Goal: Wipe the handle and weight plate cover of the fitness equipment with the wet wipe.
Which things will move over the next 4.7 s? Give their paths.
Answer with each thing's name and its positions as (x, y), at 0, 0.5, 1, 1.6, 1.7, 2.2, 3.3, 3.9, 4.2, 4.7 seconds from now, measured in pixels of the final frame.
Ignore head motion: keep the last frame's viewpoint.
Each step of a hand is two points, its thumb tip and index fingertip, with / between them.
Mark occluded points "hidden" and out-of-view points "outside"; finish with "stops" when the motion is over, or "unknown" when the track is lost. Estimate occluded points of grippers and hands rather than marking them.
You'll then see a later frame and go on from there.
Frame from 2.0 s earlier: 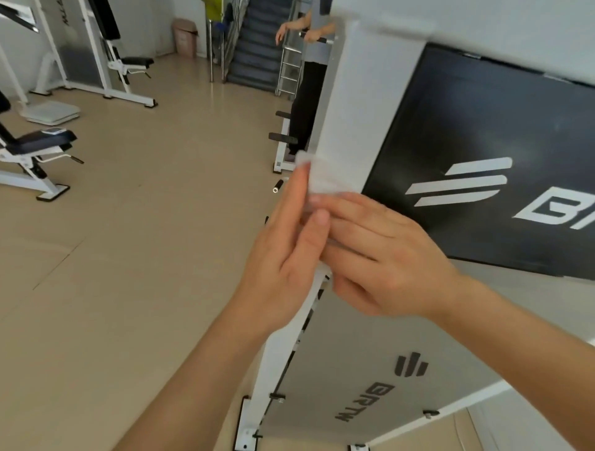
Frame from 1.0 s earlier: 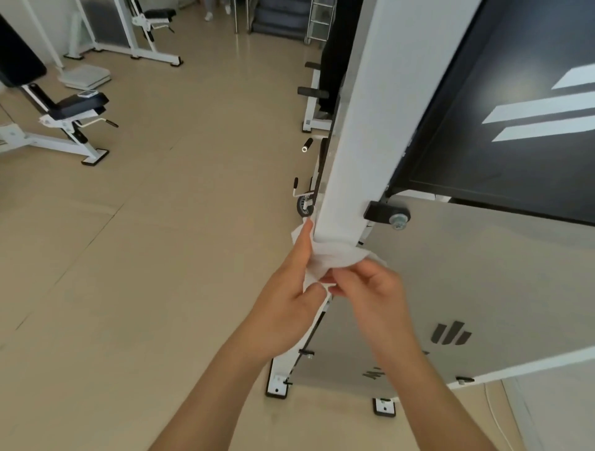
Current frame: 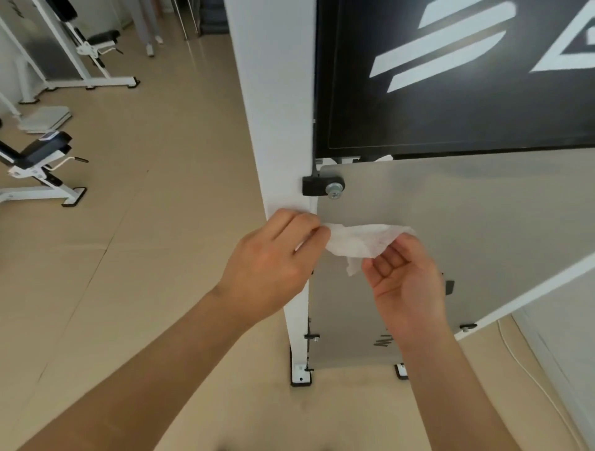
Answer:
white wet wipe: (361, 240) (442, 205) (455, 190) (404, 204) (409, 195) (466, 211) (460, 235) outside (511, 249) (426, 274)
left hand: (301, 232)/(314, 229) (294, 226)/(323, 225) (307, 248)/(350, 229) (328, 235)/(363, 215) (326, 231)/(351, 221) (327, 234)/(358, 222) (421, 258)/(437, 231) (430, 260)/(445, 229) (376, 273)/(384, 252) (346, 283)/(357, 264)
right hand: (389, 233)/(382, 232) (411, 213)/(479, 189) (415, 213)/(453, 181) (407, 218)/(422, 198) (399, 207)/(436, 189) (471, 187)/(520, 202) (451, 238)/(485, 201) outside (485, 253)/(544, 220) (408, 272)/(451, 254)

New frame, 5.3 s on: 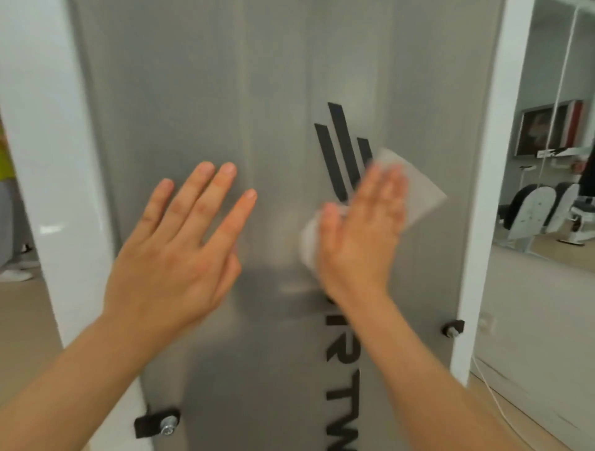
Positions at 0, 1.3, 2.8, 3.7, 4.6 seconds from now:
white wet wipe: (395, 193) (392, 241) (278, 316) (412, 382) (420, 442)
left hand: (230, 238)/(244, 188) (283, 287)/(298, 262) (273, 343)/(265, 292) (393, 387)/(420, 353) (392, 432)/(428, 404)
right hand: (337, 204)/(386, 169) (368, 241)/(406, 210) (356, 305)/(340, 271) (421, 424)/(436, 376) outside/(471, 430)

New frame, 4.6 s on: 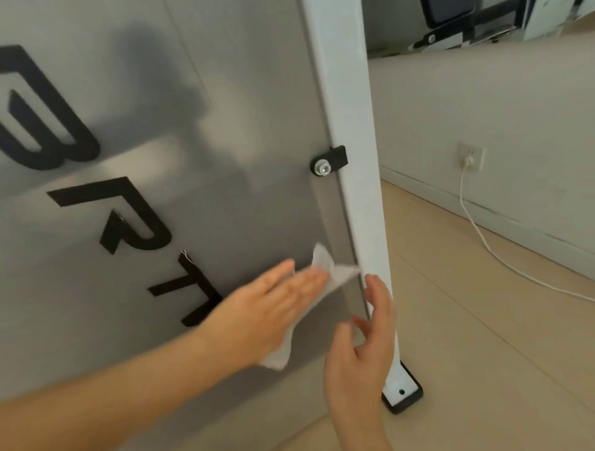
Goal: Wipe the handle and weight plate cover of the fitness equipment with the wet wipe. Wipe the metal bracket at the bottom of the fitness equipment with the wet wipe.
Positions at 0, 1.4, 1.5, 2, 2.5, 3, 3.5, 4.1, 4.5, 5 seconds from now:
white wet wipe: (311, 299) (63, 382) outside (70, 419) (36, 437) outside outside outside outside outside
left hand: (284, 296)/(318, 259) outside outside outside (35, 445)/outside (48, 443)/(43, 393) (85, 443)/(48, 398) outside outside outside/(183, 450)
right hand: (352, 324)/(367, 274) (76, 419)/(4, 405) (21, 426)/outside outside/(75, 420) (74, 444)/(62, 437) (64, 446)/(32, 438) outside outside outside outside

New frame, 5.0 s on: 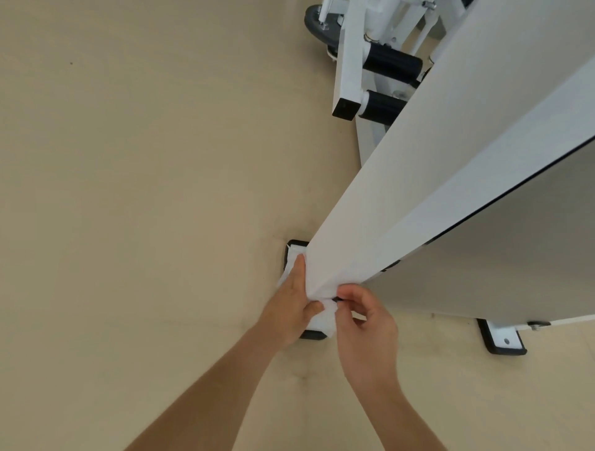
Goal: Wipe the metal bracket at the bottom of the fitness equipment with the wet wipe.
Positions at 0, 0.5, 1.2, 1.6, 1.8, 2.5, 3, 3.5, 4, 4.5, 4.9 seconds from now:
white wet wipe: (318, 298) (302, 291) (338, 329) (361, 325) (407, 302) (441, 256) (497, 259) outside outside outside outside
left hand: (330, 298)/(303, 252) (295, 311)/(289, 269) (335, 329)/(354, 331) (343, 319)/(349, 310) (388, 307)/(393, 311) (354, 288)/(400, 282) (542, 237)/(503, 229) outside outside outside outside
right hand: (343, 304)/(335, 293) (334, 327)/(327, 314) (357, 341)/(371, 328) (372, 327)/(373, 323) (405, 320)/(401, 310) (444, 260)/(446, 249) (501, 271)/(512, 257) (583, 250)/outside outside outside outside

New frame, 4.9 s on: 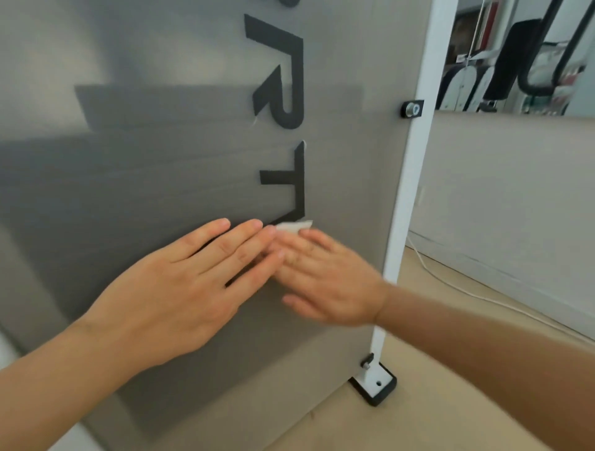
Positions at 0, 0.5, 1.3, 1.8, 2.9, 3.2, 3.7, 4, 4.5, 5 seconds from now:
white wet wipe: (295, 228) (351, 293) (358, 363) (323, 385) outside outside (271, 437) (300, 418) (348, 377) (352, 358)
left hand: (236, 282)/(268, 237) (324, 294)/(335, 269) (348, 328)/(349, 314) (345, 327)/(341, 323) outside outside outside outside/(277, 445) outside (286, 399)/(282, 403)
right hand: (285, 285)/(265, 243) (323, 321)/(346, 283) (330, 376)/(348, 356) (320, 389)/(315, 388) outside outside (276, 442)/(279, 438) (298, 419)/(305, 416) (347, 382)/(351, 378) (351, 365)/(352, 360)

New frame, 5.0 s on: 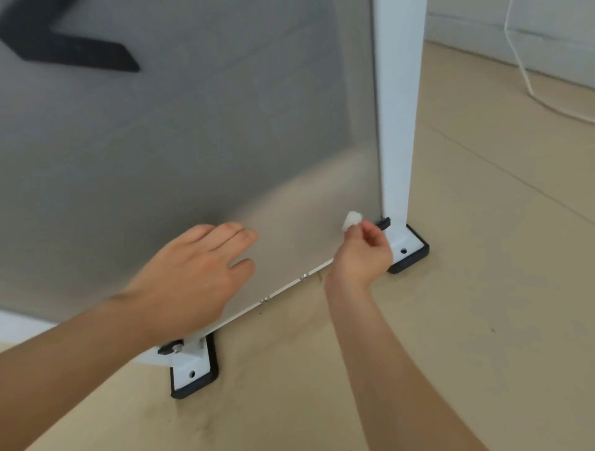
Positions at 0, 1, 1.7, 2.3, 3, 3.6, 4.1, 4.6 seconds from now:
white wet wipe: (351, 221) (319, 120) outside outside outside (392, 38) (395, 87) (420, 192)
left hand: (212, 267)/(229, 269) (316, 117)/(315, 75) outside/(361, 15) outside outside outside (350, 105)/(386, 68) (401, 146)/(392, 159)
right hand: (350, 228)/(350, 223) (332, 82)/(336, 104) outside outside outside (369, 32)/(435, 46) (374, 99)/(411, 121) (415, 170)/(383, 201)

